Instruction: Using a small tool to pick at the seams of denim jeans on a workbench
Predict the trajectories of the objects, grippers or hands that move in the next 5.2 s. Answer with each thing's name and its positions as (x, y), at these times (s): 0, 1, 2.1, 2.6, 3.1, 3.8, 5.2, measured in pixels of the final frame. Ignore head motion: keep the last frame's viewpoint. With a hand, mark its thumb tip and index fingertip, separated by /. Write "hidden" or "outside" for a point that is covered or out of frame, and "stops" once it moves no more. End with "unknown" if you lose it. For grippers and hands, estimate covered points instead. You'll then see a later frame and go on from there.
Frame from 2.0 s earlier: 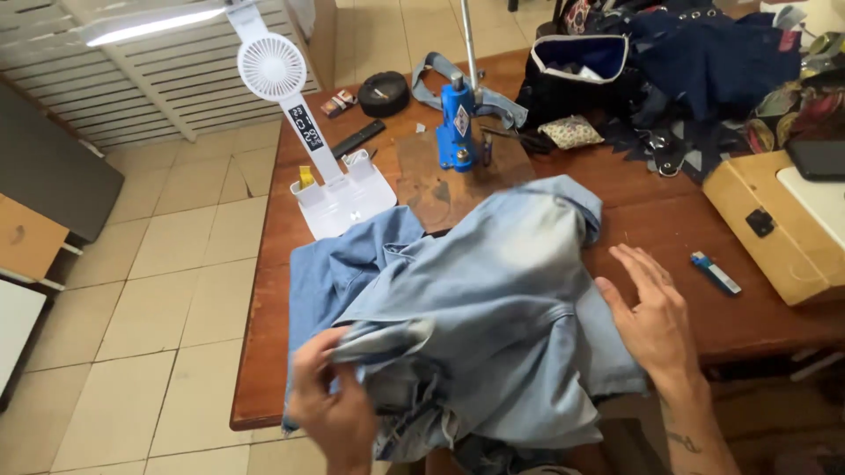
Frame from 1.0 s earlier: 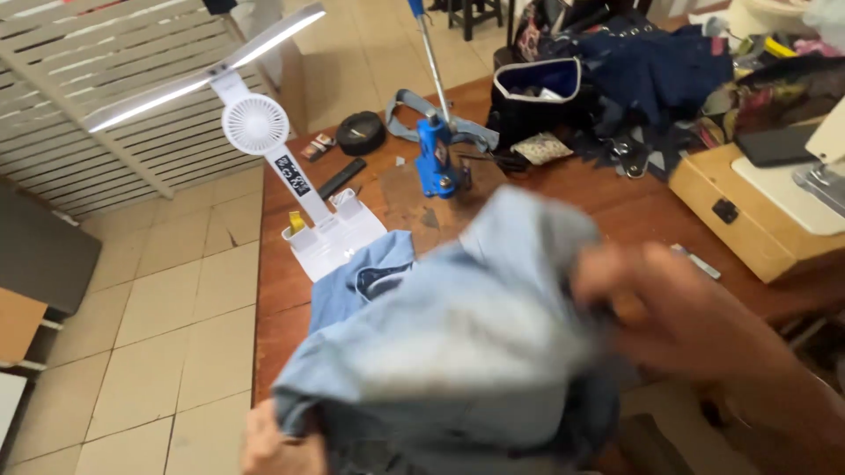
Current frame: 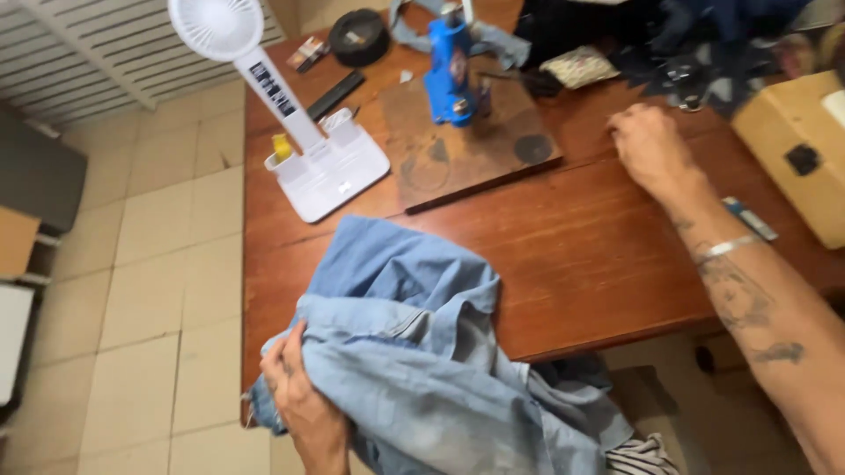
light blue denim jeans: (416, 369) (560, 405) (497, 366) (432, 365) (519, 332) (522, 346) (524, 342)
left hand: (322, 362)/(300, 321) (326, 459)/(330, 452) (374, 302)/(386, 314) unknown
right hand: (617, 135)/(609, 127) (738, 205)/(728, 235) (641, 236)/(633, 233) (602, 247)/(590, 237) outside (626, 233)/(627, 215) unknown

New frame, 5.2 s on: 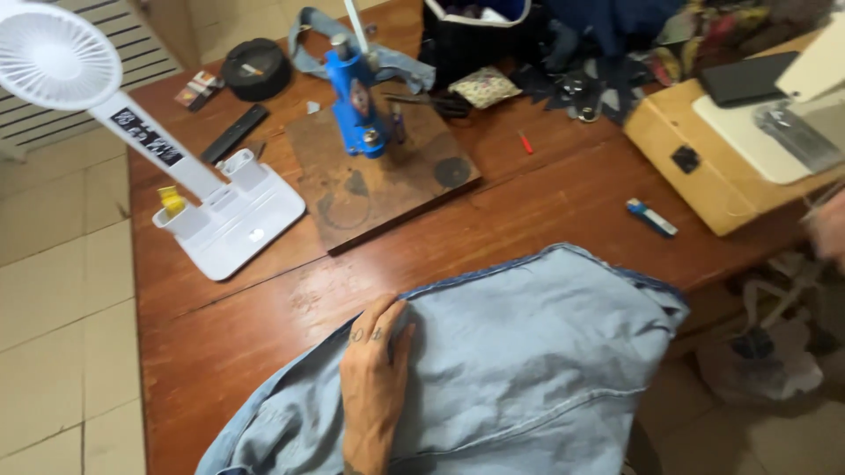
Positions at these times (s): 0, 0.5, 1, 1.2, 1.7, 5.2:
light blue denim jeans: (469, 376) (480, 364) (480, 364) (480, 364) (504, 358) (469, 327)
left hand: (407, 327)/(403, 301) outside (363, 472)/(381, 449) (328, 442)/(344, 417) (458, 371)/(455, 315) unknown

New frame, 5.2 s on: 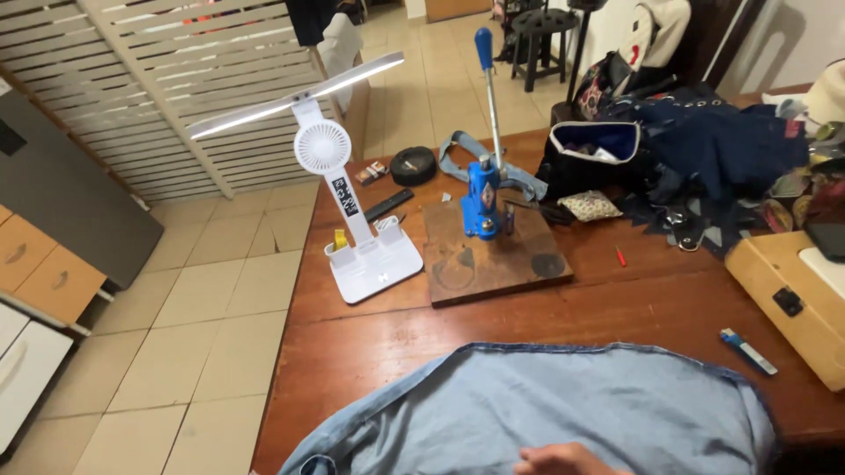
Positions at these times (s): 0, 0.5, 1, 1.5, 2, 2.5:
light blue denim jeans: (541, 416) (541, 416) (541, 416) (517, 473) (513, 460) (589, 442)

